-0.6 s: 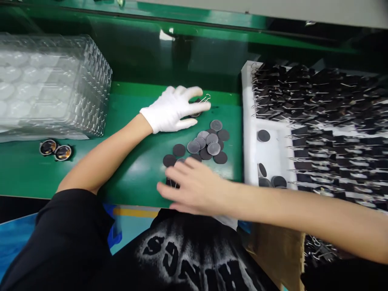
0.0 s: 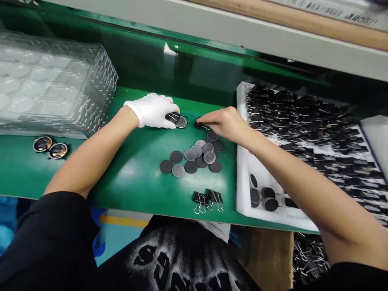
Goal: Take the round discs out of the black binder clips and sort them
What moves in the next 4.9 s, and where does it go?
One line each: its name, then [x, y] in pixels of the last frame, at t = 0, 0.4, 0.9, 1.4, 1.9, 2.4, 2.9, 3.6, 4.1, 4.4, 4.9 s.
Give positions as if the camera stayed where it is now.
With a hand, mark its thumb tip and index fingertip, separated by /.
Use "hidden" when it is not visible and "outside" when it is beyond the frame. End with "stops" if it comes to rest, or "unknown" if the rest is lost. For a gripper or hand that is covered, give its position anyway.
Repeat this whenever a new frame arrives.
black binder clip with grey disc: [176, 120] [181, 119] [183, 121] [184, 120] [203, 123] [259, 138] [254, 138] stops
black binder clip: [201, 125] [194, 123] [194, 125] [195, 123] [227, 118] [286, 140] hidden hidden hidden hidden hidden
black round disc: [256, 147] [256, 147] [256, 147] [256, 147] [256, 147] [256, 147] [256, 147] [283, 150] [271, 150] [271, 149] [272, 153]
left hand: [174, 127]/[176, 115] [178, 126]/[175, 115] [181, 127]/[179, 117] [184, 127]/[181, 118] [201, 107]/[191, 132] [202, 118]/[197, 127] [198, 121]/[197, 129] [199, 126]/[199, 130] [200, 126]/[199, 131] [200, 127]/[199, 131] [173, 141]/[177, 135]
right hand: [209, 123]/[196, 125] [197, 84]/[192, 81] [202, 92]/[200, 88] [200, 92]/[201, 89] [223, 125]/[216, 121] [275, 141]/[271, 137] [254, 150]/[258, 155] [280, 157]/[271, 147] [270, 155]/[263, 148] [270, 155]/[263, 148] [271, 159]/[262, 147]

